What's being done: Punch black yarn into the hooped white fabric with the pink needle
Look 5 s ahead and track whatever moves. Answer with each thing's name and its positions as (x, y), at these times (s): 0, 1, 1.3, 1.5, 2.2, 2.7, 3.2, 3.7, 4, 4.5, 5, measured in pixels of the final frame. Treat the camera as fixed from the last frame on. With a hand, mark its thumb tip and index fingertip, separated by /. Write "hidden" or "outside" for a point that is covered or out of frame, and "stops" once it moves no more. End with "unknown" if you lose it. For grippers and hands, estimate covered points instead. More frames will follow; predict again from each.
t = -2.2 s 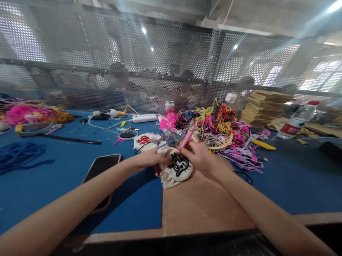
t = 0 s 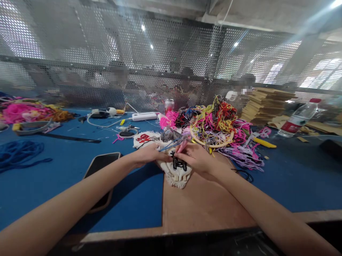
hooped white fabric with black design: (177, 167) (177, 167) (177, 167) (177, 167) (178, 162) (176, 156) stops
pink punch needle: (182, 146) (185, 142) (184, 143) (182, 146) (183, 144) (188, 141) (190, 139) (194, 137) (194, 135) (189, 140) (185, 145)
left hand: (173, 160)/(177, 154) (172, 161)/(175, 155) (172, 161)/(175, 155) (172, 162)/(176, 154) (174, 160)/(175, 151) (175, 157)/(175, 144) stops
right hand: (177, 155)/(176, 156) (179, 150)/(179, 151) (179, 152)/(179, 155) (177, 155)/(179, 156) (177, 152)/(181, 154) (181, 148)/(183, 151) (183, 146)/(184, 151) (185, 144)/(186, 149) (184, 144)/(185, 147) (180, 148)/(184, 150) (177, 150)/(181, 152)

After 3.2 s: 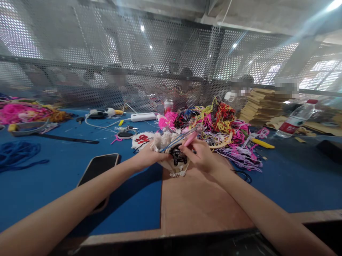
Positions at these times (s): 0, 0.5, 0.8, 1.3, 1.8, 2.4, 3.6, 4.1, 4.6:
pink punch needle: (189, 140) (193, 137) (192, 136) (188, 140) (184, 146) (182, 150) (191, 146) (189, 147) (185, 150)
right hand: (181, 147)/(183, 152) (183, 145)/(185, 150) (183, 145)/(184, 148) (179, 149)/(183, 151) (176, 151)/(180, 153) (176, 154)/(175, 151) (181, 148)/(179, 152) (180, 151)/(175, 150) (178, 148)/(175, 154)

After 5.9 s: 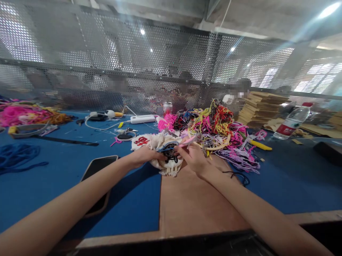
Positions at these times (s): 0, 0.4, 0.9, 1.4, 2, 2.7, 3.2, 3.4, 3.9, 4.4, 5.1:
pink punch needle: (188, 142) (186, 143) (184, 145) (184, 144) (183, 144) (187, 144) (182, 149) (180, 150) (186, 144) (185, 144) (179, 151)

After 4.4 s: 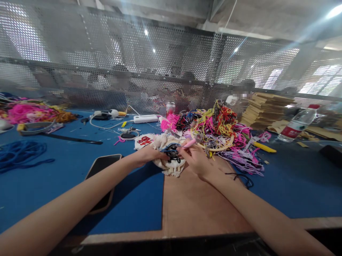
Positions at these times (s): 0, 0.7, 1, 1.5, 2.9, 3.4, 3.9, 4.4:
pink punch needle: (189, 144) (182, 151) (190, 144) (187, 147) (190, 143) (187, 145) (181, 156) (186, 143)
right hand: (179, 149)/(181, 154) (174, 154)/(181, 159) (180, 148)/(181, 152) (178, 151)/(179, 153) (181, 146)/(180, 150) (179, 151)/(178, 154) (178, 158)/(179, 161) (180, 148)/(179, 150)

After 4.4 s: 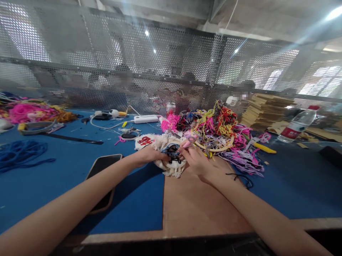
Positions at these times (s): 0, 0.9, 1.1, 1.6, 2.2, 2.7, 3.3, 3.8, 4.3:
pink punch needle: (187, 144) (188, 143) (186, 145) (181, 153) (191, 141) (193, 141) (192, 140) (182, 151) (189, 143)
right hand: (180, 148)/(179, 151) (180, 148)/(180, 150) (179, 150)/(180, 151) (175, 155)/(178, 158) (180, 148)/(181, 152) (183, 147)/(183, 152) (182, 148)/(184, 154) (177, 155)/(181, 159) (182, 149)/(180, 153)

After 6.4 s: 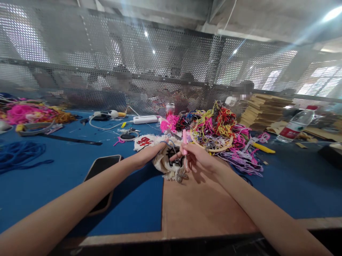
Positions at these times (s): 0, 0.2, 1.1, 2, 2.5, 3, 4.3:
pink punch needle: (185, 143) (188, 139) (233, 126) (245, 109) (225, 93) (185, 144) (185, 144)
right hand: (183, 144)/(185, 154) (187, 140)/(189, 150) (241, 116)/(234, 124) (244, 102)/(233, 108) (221, 95)/(215, 105) (187, 147)/(188, 152) (181, 149)/(180, 152)

